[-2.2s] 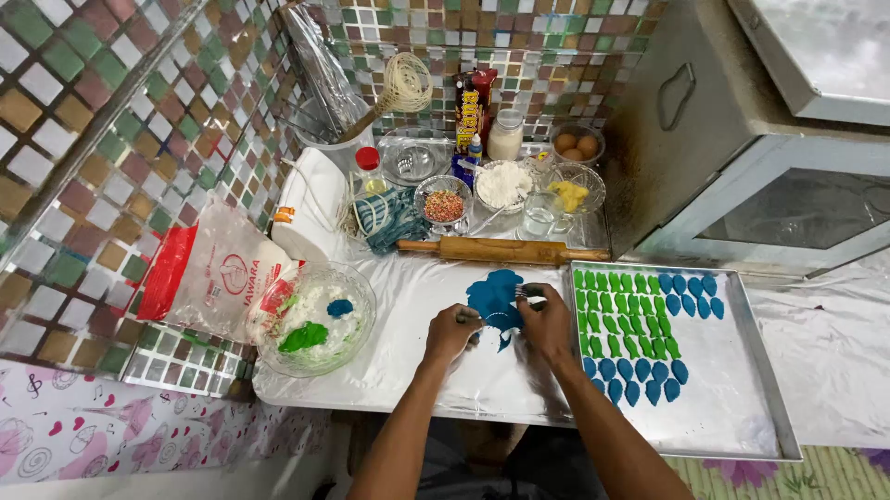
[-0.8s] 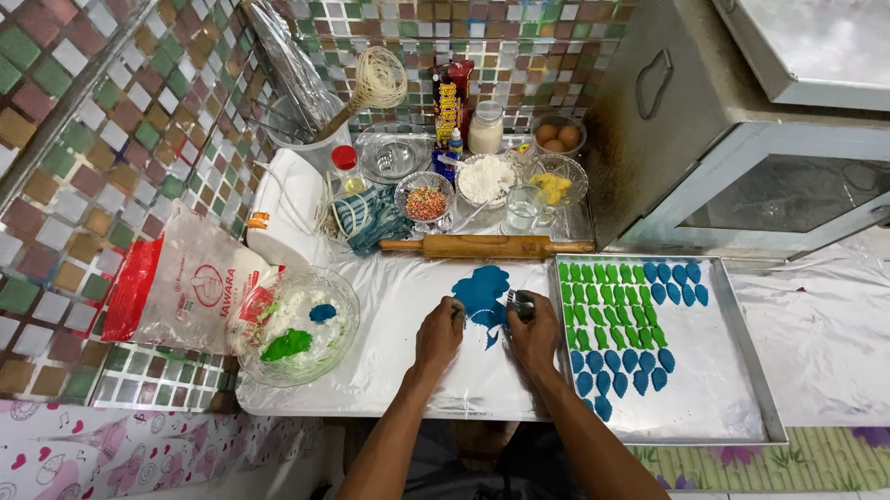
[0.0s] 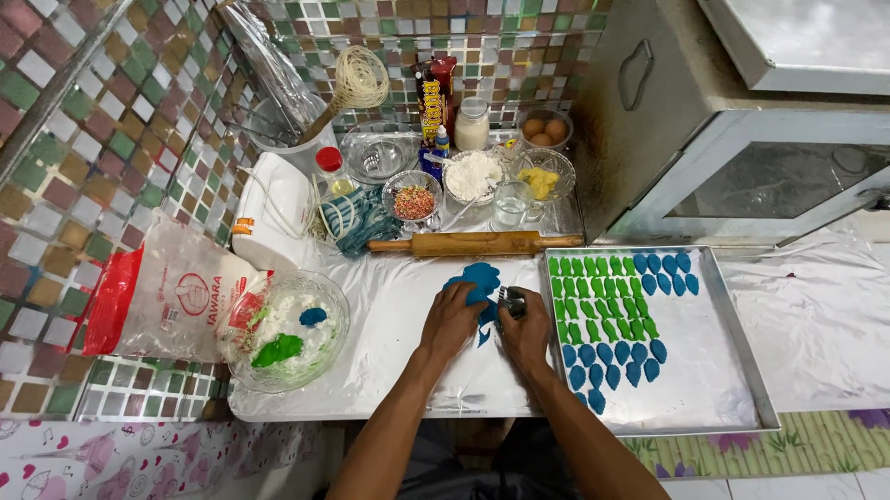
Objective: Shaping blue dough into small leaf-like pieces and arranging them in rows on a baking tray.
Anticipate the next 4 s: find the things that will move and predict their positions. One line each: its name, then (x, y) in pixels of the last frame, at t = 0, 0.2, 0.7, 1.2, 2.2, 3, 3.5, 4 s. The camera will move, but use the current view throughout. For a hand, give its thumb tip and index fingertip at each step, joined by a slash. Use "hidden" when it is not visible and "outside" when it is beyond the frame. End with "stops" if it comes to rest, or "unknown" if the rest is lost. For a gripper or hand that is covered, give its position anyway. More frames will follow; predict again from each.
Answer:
left hand: (474, 315)/(485, 305) (478, 312)/(486, 306) (479, 314)/(484, 308) (479, 318)/(480, 310) (477, 315)/(482, 307) (466, 318)/(469, 306) (462, 313)/(454, 294) (474, 308)/(472, 297)
right hand: (505, 303)/(511, 289) (504, 304)/(511, 289) (504, 304)/(512, 289) (504, 304)/(511, 289) (504, 305)/(510, 290) (485, 311)/(496, 292) (487, 310)/(496, 292) (481, 315)/(481, 306)

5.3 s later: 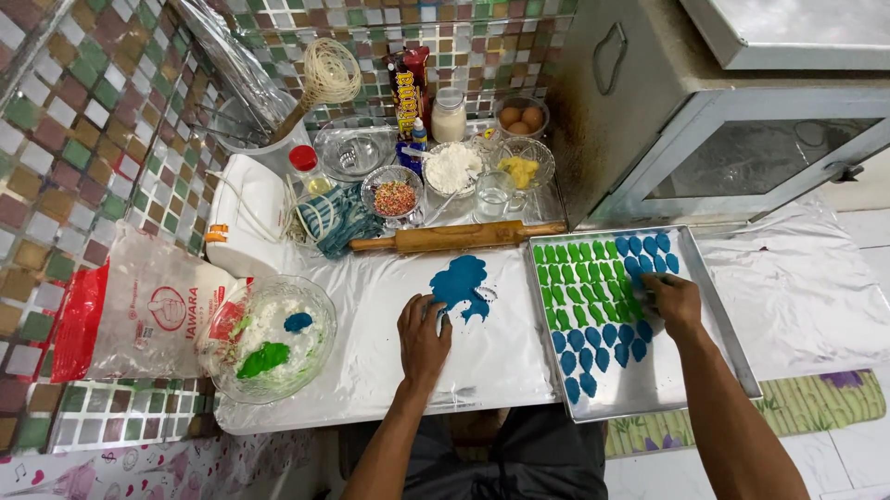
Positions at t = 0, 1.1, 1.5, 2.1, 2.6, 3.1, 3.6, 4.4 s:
small metal leaf cutter: (485, 293) (485, 293) (485, 293) (485, 293) (485, 293) (485, 293) (488, 293) (449, 293)
small dark green leaf stamp: hidden hidden (659, 285) (655, 284) (654, 281) (541, 282) hidden hidden
small thin metal blade: (439, 321) (437, 323) (437, 323) (436, 323) (437, 323) (435, 323) (453, 333) (429, 321)
left hand: (444, 316)/(445, 307) (441, 319)/(443, 308) (441, 319)/(443, 308) (440, 318)/(443, 310) (440, 318)/(443, 308) (438, 318)/(441, 305) (461, 328)/(464, 313) (428, 320)/(433, 299)
right hand: (639, 277)/(644, 279) (636, 284)/(642, 285) (638, 287)/(644, 283) (643, 291)/(639, 275) (642, 285)/(643, 271) (533, 292)/(526, 271) (488, 303)/(486, 287) (461, 304)/(449, 289)

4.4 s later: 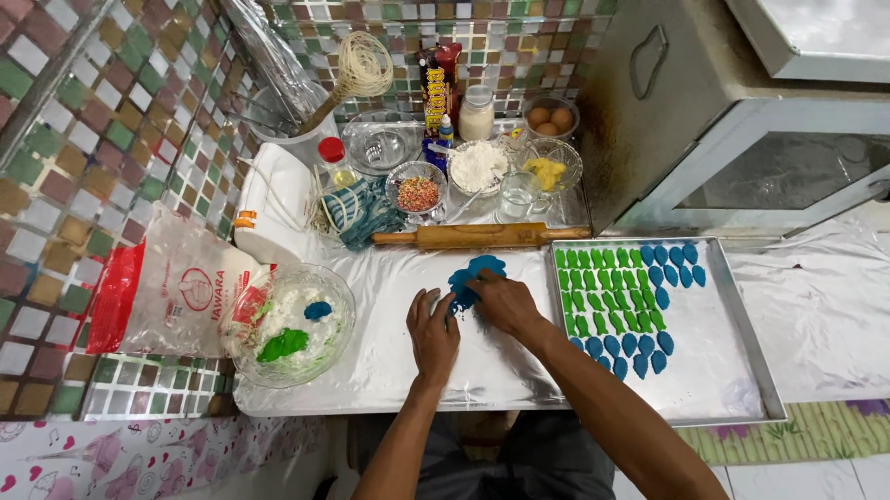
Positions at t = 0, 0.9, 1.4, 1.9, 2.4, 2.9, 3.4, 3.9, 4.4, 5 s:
left hand: (447, 317)/(453, 297) (451, 315)/(458, 295) (451, 315)/(461, 298) (452, 306)/(456, 294) (459, 300)/(457, 301) (463, 297)/(408, 265) stops
right hand: (481, 303)/(470, 288) (478, 300)/(469, 283) (481, 297)/(471, 288) (479, 286)/(481, 282) (481, 286)/(486, 286) (478, 289)/(492, 289) stops

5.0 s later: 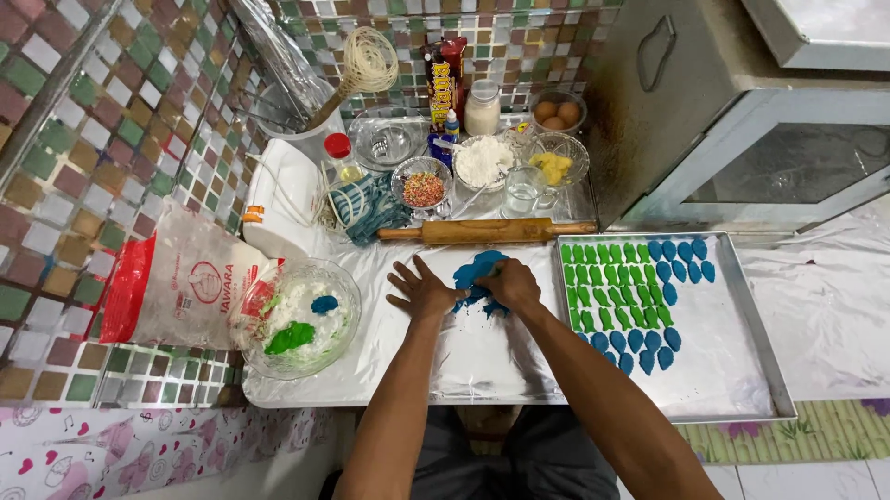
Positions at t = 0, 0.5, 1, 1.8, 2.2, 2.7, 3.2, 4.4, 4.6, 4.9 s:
small metal leaf cutter: (476, 289) (477, 289) (478, 289) (477, 289) (478, 288) (487, 287) (508, 270) (514, 276) stops
small dark green leaf stamp: hidden (492, 275) (493, 275) (489, 277) (491, 277) (505, 273) (519, 269) (524, 281) stops
left hand: (470, 292)/(413, 259) (469, 291)/(414, 257) (467, 290)/(416, 256) (470, 289)/(415, 256) (465, 290)/(424, 254) (459, 276)/(424, 259) (463, 286)/(436, 258) (479, 290)/(486, 283) (480, 288)/(486, 275) (481, 290)/(487, 282)
right hand: (476, 282)/(490, 284) (482, 290)/(490, 281) (480, 289)/(487, 279) (481, 289)/(481, 275) (482, 291)/(485, 276) (490, 293)/(476, 275) (504, 269)/(508, 258) (510, 279)/(514, 265) stops

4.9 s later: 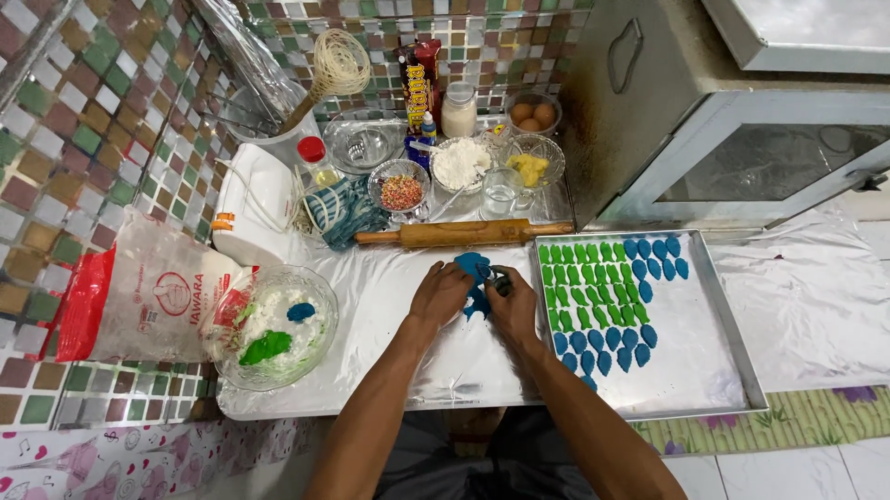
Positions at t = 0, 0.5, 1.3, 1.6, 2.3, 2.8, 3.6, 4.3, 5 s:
small dark green leaf stamp: (502, 283) (494, 289) (509, 288) (543, 280) (684, 251) (683, 286) (680, 290) (675, 287) (688, 278)
blue dough leaf: hidden (468, 286) (482, 287) (519, 275) (655, 242) (664, 285) (662, 288) (662, 288) (668, 282)
left hand: (462, 292)/(468, 285) (461, 280)/(461, 263) (478, 279)/(479, 267) (466, 272)/(467, 267) (463, 303)/(450, 280) stops
right hand: (488, 285)/(492, 269) (478, 292)/(480, 271) (486, 292)/(485, 284) (524, 283)/(522, 278) (657, 245)/(661, 243) (664, 281)/(669, 281) (661, 292)/(668, 287) (661, 291)/(665, 278) (675, 283)/(675, 274)

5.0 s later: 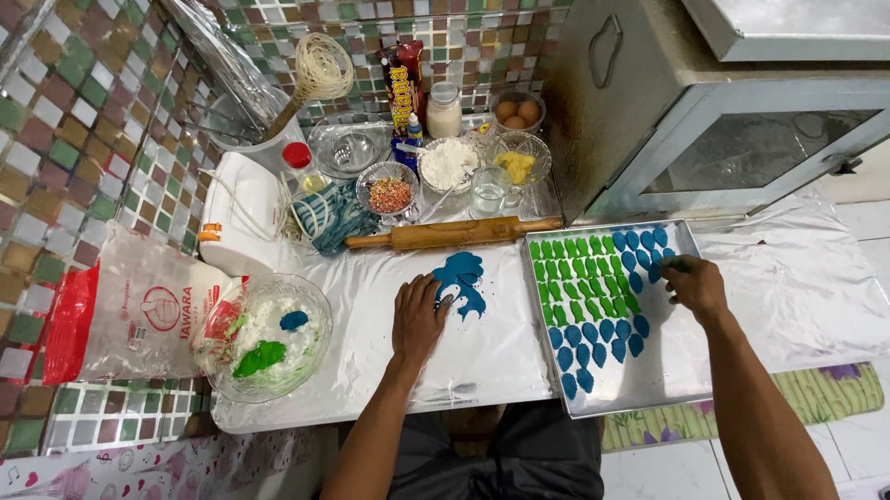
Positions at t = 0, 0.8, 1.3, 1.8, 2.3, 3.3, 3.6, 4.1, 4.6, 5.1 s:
small dark green leaf stamp: (674, 267) (664, 273) (661, 275) (652, 279) (585, 266) hidden hidden hidden (455, 268) (450, 265)
left hand: (452, 297)/(440, 282) (450, 296)/(440, 283) (451, 296)/(439, 283) (450, 297)/(439, 283) (440, 294)/(436, 282) (415, 295)/(423, 281) (417, 297)/(425, 286) (426, 297)/(426, 282) stops
right hand: (662, 273)/(662, 264) (655, 277)/(657, 269) (653, 282)/(648, 269) (648, 291)/(646, 275) (575, 272)/(569, 257) (451, 290)/(440, 272) (448, 290)/(434, 277) (447, 291)/(432, 276) (448, 273)/(447, 267) (444, 272)/(443, 266)

